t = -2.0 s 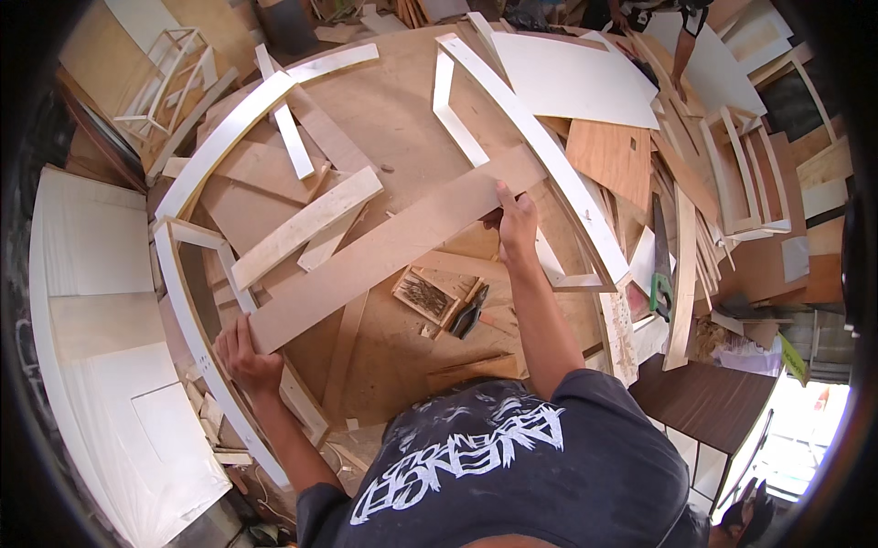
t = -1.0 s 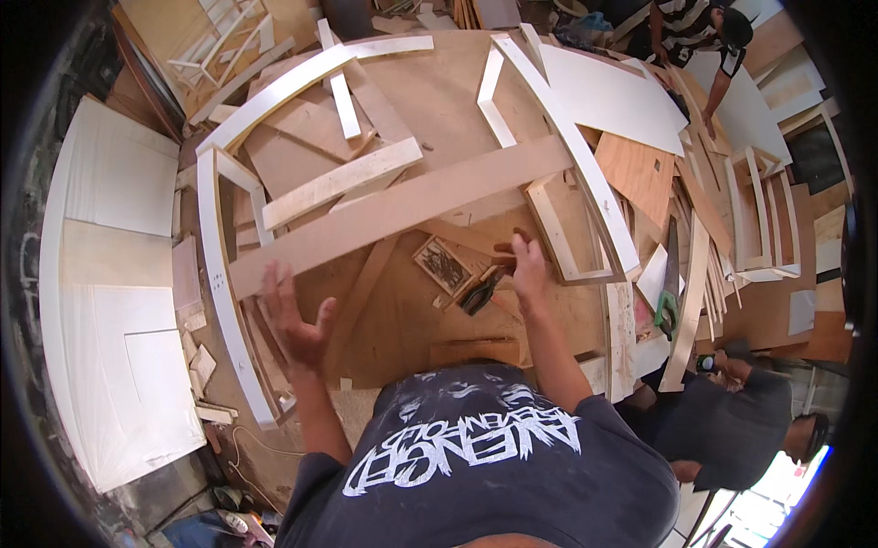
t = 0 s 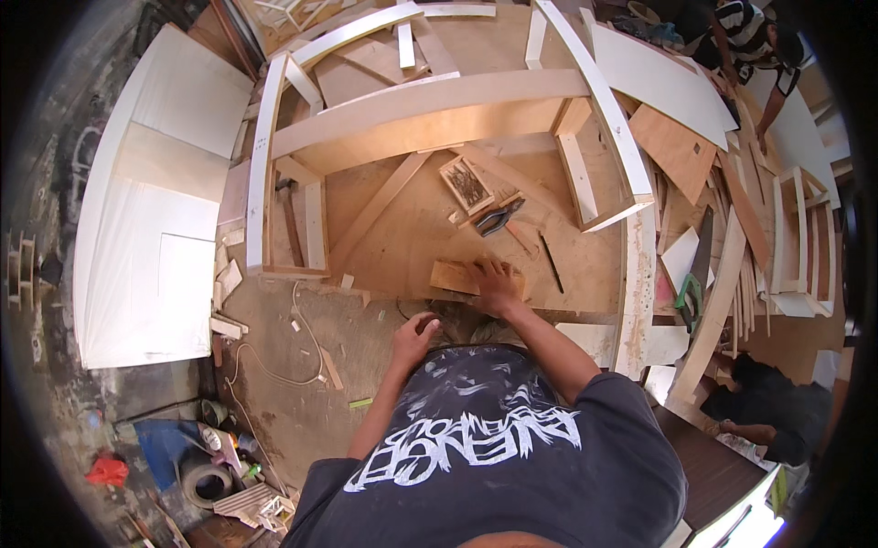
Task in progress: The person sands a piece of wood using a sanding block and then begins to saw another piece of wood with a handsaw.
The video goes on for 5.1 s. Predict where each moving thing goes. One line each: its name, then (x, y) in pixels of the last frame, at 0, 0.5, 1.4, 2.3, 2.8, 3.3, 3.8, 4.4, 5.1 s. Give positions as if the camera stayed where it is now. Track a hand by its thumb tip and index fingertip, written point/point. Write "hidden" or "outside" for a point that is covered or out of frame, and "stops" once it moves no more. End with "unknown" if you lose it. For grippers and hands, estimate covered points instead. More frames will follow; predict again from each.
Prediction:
wooden sanding block: (476, 279) (503, 257) (509, 260) (504, 259) stops
left hand: (436, 322)/(429, 316) (447, 318)/(441, 311) (430, 287)/(432, 284) (468, 261)/(468, 259) (466, 253)/(462, 250) (466, 256)/(462, 250) (465, 271)/(460, 266) (450, 273)/(446, 270) (455, 256)/(450, 251)
right hand: (475, 298)/(471, 265) (500, 271)/(507, 239) (490, 295)/(502, 272) (509, 277)/(519, 247) (504, 280)/(504, 247) (514, 256)/(518, 232) (516, 258)/(522, 235) (530, 198)/(537, 178) (517, 216)/(522, 197)

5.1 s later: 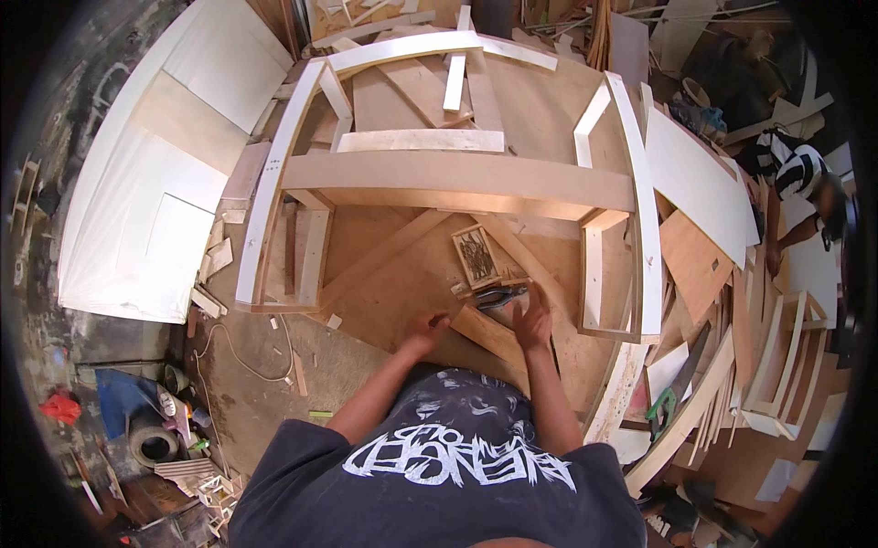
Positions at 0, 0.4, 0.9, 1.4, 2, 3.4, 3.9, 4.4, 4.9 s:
long white-faced wood strip: (457, 64) (457, 64) (457, 64) (457, 64) (455, 57) (539, 63) (333, 187) (323, 223) (306, 253)
left hand: (447, 321)/(443, 313) (435, 337)/(433, 329) (370, 295)/(373, 279) (394, 132)/(399, 121) (429, 115)/(426, 111) (376, 122)/(393, 115) (266, 186)/(313, 161) (245, 223)/(253, 214) (220, 281)/(225, 271)
right hand: (518, 300)/(530, 282) (461, 339)/(467, 323) (407, 304)/(415, 285) (422, 174)/(443, 144) (443, 109)/(465, 101) (564, 332)/(605, 302) (488, 383)/(516, 342) (637, 283)/(626, 271) (491, 192)/(480, 190)

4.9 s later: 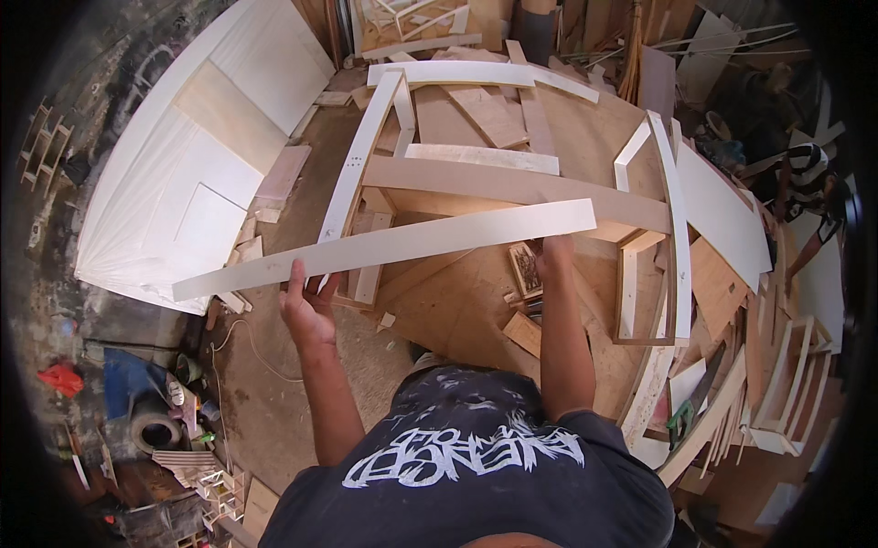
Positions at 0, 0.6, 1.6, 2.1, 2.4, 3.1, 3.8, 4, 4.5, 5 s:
brown plywood strip: (528, 188) (543, 259) (616, 387) (631, 379) (637, 383) stops
long white-faced wood strip: (388, 245) (355, 252) (491, 274) (491, 305) (502, 258) (505, 194) (511, 192) (514, 192) (501, 192) (502, 193)
left hand: (295, 262)/(298, 254) (265, 261)/(270, 249) (419, 287)/(427, 274) (453, 315)/(451, 298) (494, 264)/(497, 257) (467, 179)/(462, 186) (480, 174)/(479, 179) (481, 174)/(481, 178) (486, 173)/(490, 178) (349, 195)/(346, 188)
right hand: (551, 208)/(540, 206) (546, 265)/(548, 260) (633, 403)/(627, 398) (646, 395)/(648, 390) (640, 374)/(644, 365) (592, 206)/(576, 206) (596, 204)/(579, 204) (600, 201)/(583, 204) (602, 203)/(589, 202) (614, 206)/(603, 203)

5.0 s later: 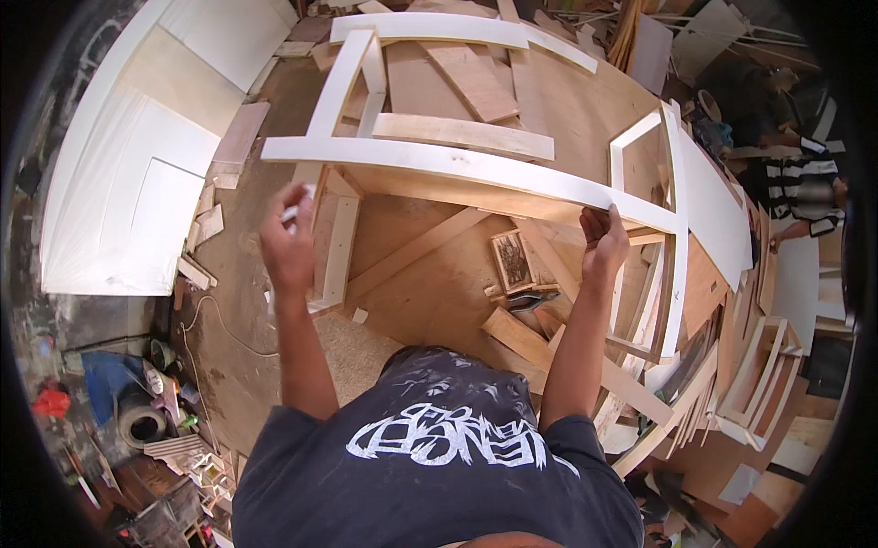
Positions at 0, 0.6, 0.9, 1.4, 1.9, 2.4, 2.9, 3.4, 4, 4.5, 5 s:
long white-faced wood strip: (483, 167) (492, 148) (496, 148) (496, 148) (493, 143) (505, 157) stops
dark pencil: (584, 394) (584, 394) (584, 394) (584, 394) (584, 394) (584, 394) (584, 394) (584, 394) (584, 394) (571, 383) (478, 335)
left hand: (309, 199)/(305, 187) (306, 155)/(284, 135) (300, 147)/(280, 132) (303, 150)/(281, 132) (281, 142)/(264, 126) (416, 368)/(421, 355) (422, 406)/(426, 393) (410, 383)/(416, 375) (450, 352)/(452, 347) (471, 335)/(473, 325) (301, 185)/(304, 172)
right hand: (615, 208)/(602, 201) (617, 197)/(605, 192) (616, 199)/(604, 193) (616, 200)/(603, 193) (551, 290)/(538, 283) (508, 375)/(499, 365) (478, 416)/(473, 406) (479, 419)/(480, 408) (553, 379)/(564, 375) (553, 389)/(559, 382) (493, 318)/(486, 313)

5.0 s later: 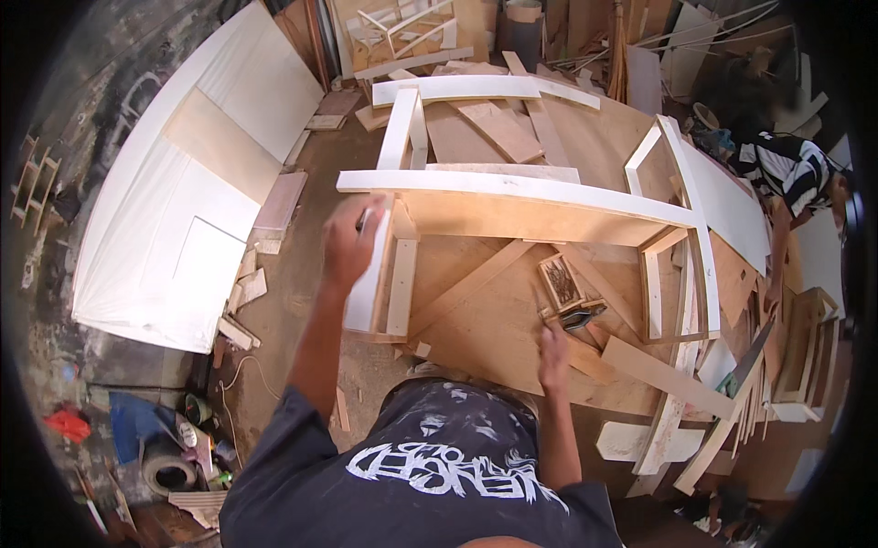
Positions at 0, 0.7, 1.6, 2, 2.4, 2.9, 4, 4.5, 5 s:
long white-faced wood strip: (528, 186) (520, 188) (518, 191) (512, 190) (511, 192) (485, 172) (461, 149) (526, 264) (652, 312)
dark pencil: (546, 326) (423, 219) (436, 244) (428, 222) (441, 256) (485, 276) (522, 332) (526, 338) (532, 344)
left hand: (379, 209)/(379, 200) (401, 176)/(404, 155) (408, 178)/(416, 161) (410, 179)/(418, 161) (410, 179)/(418, 162) (368, 184)/(372, 165) (370, 250)/(413, 267) (430, 398)/(440, 388) (524, 425)/(522, 422)
right hand: (550, 334)/(542, 333) (433, 238)/(425, 235) (441, 266)/(432, 260) (433, 236)/(427, 226) (445, 278)/(437, 267) (484, 300)/(480, 287) (523, 348)/(525, 344) (523, 367)/(533, 351) (559, 394)/(589, 374)

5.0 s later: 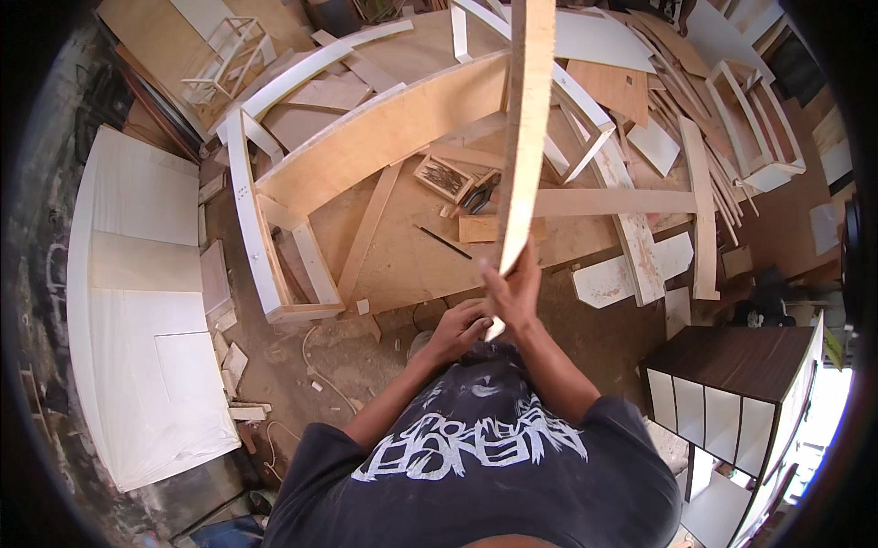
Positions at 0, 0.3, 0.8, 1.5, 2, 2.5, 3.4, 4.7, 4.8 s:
long white-faced wood strip: (527, 144) (506, 174) (458, 311) (426, 296) (432, 268) (436, 262) (430, 267) (438, 260) (441, 259)
left hand: (485, 316)/(484, 316) (384, 315)/(384, 304) (326, 303)/(311, 292) (329, 288)/(324, 284) (330, 300)/(327, 296) (325, 302)/(327, 297) (380, 325)/(362, 310) (458, 348)/(465, 347) (458, 346)/(465, 347)
right hand: (485, 264)/(503, 232) (518, 334)/(540, 306) (492, 419)/(512, 393) (447, 371)/(466, 349) (434, 301)/(455, 293) (431, 282)/(454, 278) (484, 384)/(497, 372) (528, 401)/(534, 394) (526, 398)/(533, 390)

